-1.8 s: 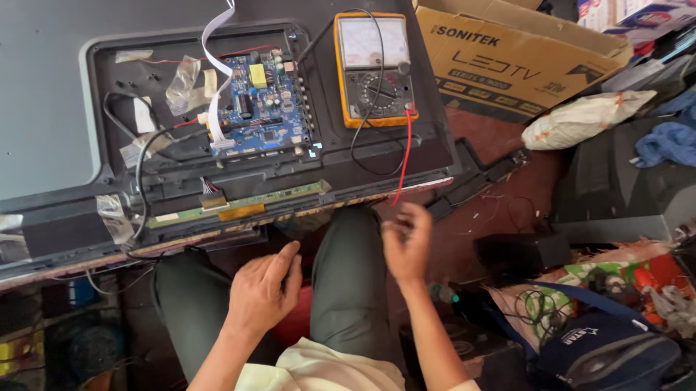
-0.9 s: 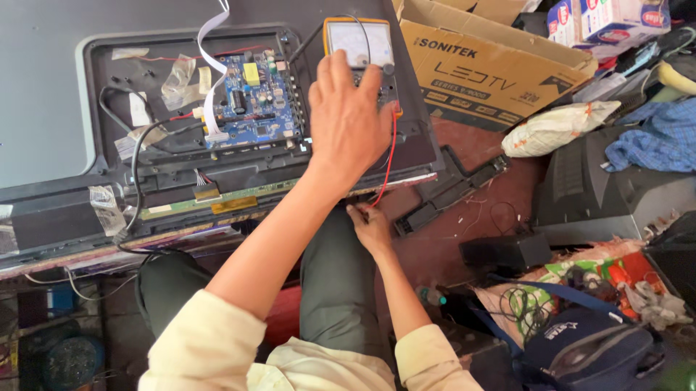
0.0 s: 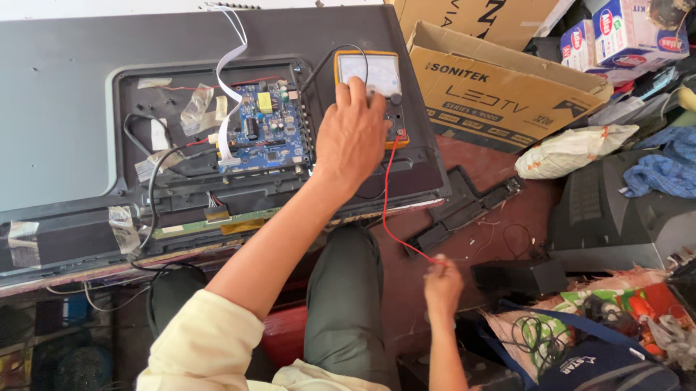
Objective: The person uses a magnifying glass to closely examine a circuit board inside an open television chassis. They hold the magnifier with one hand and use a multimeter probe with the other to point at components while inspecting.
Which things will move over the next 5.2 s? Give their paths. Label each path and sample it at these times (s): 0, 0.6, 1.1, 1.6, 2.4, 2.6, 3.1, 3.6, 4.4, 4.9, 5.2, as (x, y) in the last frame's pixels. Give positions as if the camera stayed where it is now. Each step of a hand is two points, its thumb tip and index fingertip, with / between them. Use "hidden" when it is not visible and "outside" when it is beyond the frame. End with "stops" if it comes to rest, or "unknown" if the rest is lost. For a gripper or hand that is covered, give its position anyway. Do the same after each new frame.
red multimeter probe with lead: (435, 261) (421, 148) (377, 106) (352, 105) (296, 196) (253, 241) (363, 224) (353, 146) hidden hidden (396, 195)
left hand: (388, 127)/(373, 105) (372, 113)/(351, 108) (224, 324)/(186, 302) (216, 323)/(153, 317) (218, 315)/(153, 315) (219, 315)/(155, 315) (152, 349)/(166, 367) (197, 325)/(156, 321) (214, 317)/(194, 310) (225, 243)/(220, 232) (211, 206)/(199, 194)
right hand: (441, 256)/(433, 264) (426, 146)/(422, 140) (372, 119)/(379, 106) (371, 119)/(363, 107) (369, 188)/(364, 166) (345, 213)/(344, 200) (415, 196)/(407, 201) (374, 126)/(377, 121) unknown

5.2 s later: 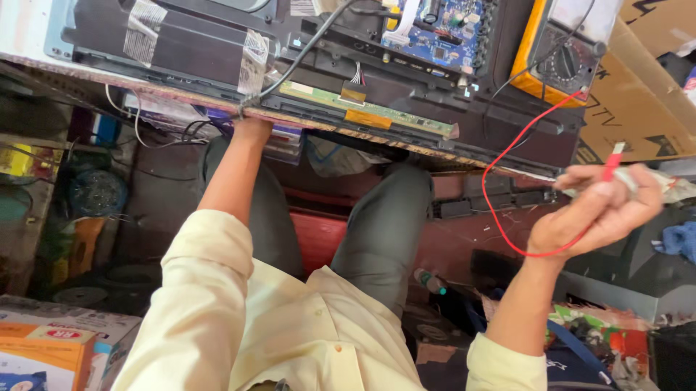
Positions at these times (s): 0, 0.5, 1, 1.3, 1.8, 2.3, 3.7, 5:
red multimeter probe with lead: (610, 171) (575, 242) (432, 211) (438, 144) (426, 145) (428, 141) (407, 129) (399, 160)
black magnifying glass: hidden (305, 212) (369, 143) (381, 150) (377, 149) (379, 150) (316, 168) (371, 149)
left hand: (278, 89)/(272, 70) (315, 246)/(316, 220) (367, 202)/(369, 170) (378, 209)/(380, 178) (375, 208)/(378, 177) (375, 209)/(379, 178) (331, 209)/(335, 188) (371, 202)/(371, 172)
right hand: (601, 184)/(611, 164) (564, 216)/(553, 224) (438, 221)/(420, 205) (429, 143)/(432, 129) (396, 127)/(391, 117) (393, 124)/(390, 117) (394, 124)/(394, 120) (380, 133)/(387, 130)

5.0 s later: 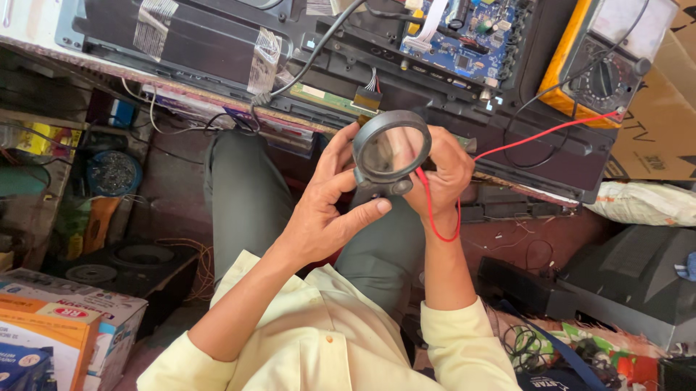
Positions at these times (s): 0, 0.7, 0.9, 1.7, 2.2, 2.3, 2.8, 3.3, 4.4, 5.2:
red multimeter probe with lead: (418, 168) (409, 176) (401, 176) (406, 162) (424, 150) (423, 151) (411, 164) (409, 163) (404, 162) (407, 169)
black magnifying glass: (389, 155) (382, 155) (373, 156) (386, 157) (400, 152) (400, 152) (405, 155) (404, 156) (392, 158) (389, 157)
left hand: (385, 210)/(387, 178) (380, 210)/(382, 177) (375, 209)/(381, 177) (385, 212)/(388, 178) (396, 209)/(397, 174) (397, 210)/(398, 176) stops
right hand: (400, 138)/(407, 136) (388, 147)/(398, 138) (392, 156)/(401, 150) (394, 154)/(407, 151) (412, 157)/(425, 153) (413, 155)/(425, 151) (388, 144)/(402, 128) (388, 141)/(403, 123) (388, 143)/(401, 130) (389, 148)/(404, 142)

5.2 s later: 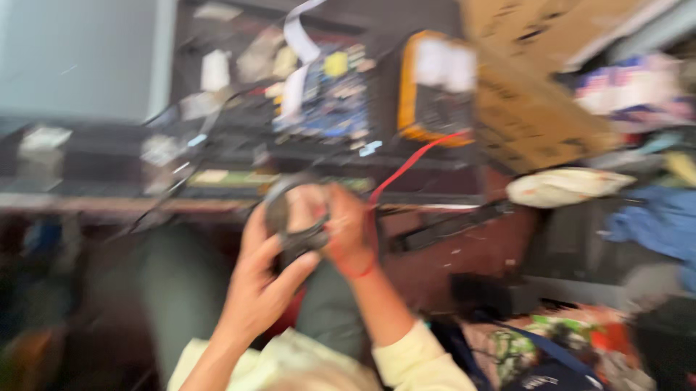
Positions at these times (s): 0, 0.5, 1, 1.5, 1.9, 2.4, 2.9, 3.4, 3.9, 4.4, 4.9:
red multimeter probe with lead: (324, 220) (324, 211) (325, 212) (331, 209) (327, 205) (333, 215) stops
black magnifying glass: (297, 217) (310, 209) (310, 211) (316, 210) (314, 210) (321, 212) (323, 213) stops
left hand: (311, 262)/(311, 235) (320, 260)/(316, 228) (320, 262)/(316, 230) (325, 262)/(321, 232) (325, 261)/(320, 230) (329, 264)/(326, 235) stops
right hand: (303, 207)/(314, 199) (302, 197)/(313, 187) (302, 196)/(311, 185) (313, 193)/(325, 185) (314, 196)/(326, 186) (310, 201)/(320, 187) (311, 203)/(321, 189) (315, 204)/(323, 190) stops

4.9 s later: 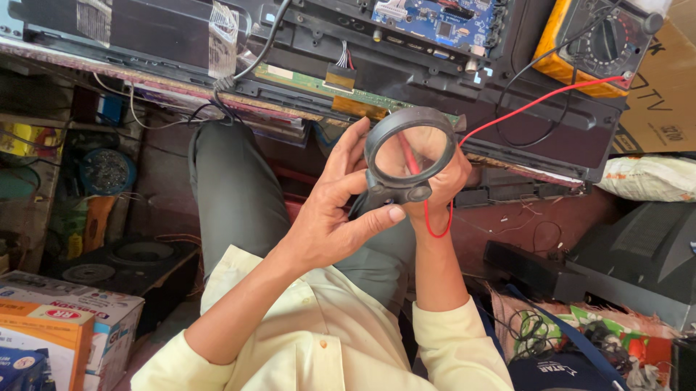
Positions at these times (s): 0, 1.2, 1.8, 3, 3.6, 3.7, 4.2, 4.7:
red multimeter probe with lead: (410, 156) (409, 157) (409, 157) (459, 154) (387, 161) stops
right hand: (392, 144)/(409, 124) (392, 146)/(409, 125) (393, 146)/(410, 127) (419, 132)/(424, 122) (389, 143)/(397, 130) (387, 142)/(395, 129) stops

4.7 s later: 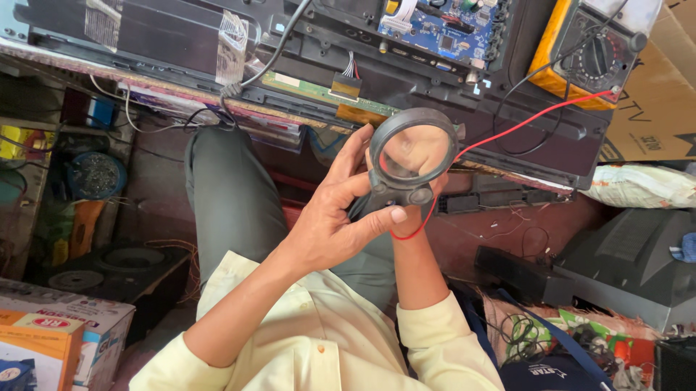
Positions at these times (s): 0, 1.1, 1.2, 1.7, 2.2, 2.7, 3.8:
red multimeter probe with lead: (386, 165) (387, 167) (386, 167) (386, 166) (386, 168) (407, 163) (401, 165)
left hand: (398, 219)/(404, 183) (399, 221)/(406, 185) (399, 221)/(405, 186) (399, 218)/(411, 191) (400, 221)/(413, 194) (406, 220)/(411, 187) (406, 222)/(412, 188)
right hand: (381, 148)/(392, 133) (376, 150)/(389, 132) (375, 150)/(389, 132) (380, 156)/(397, 137) (380, 157)/(394, 138) (393, 150)/(407, 130) (392, 150)/(408, 133)

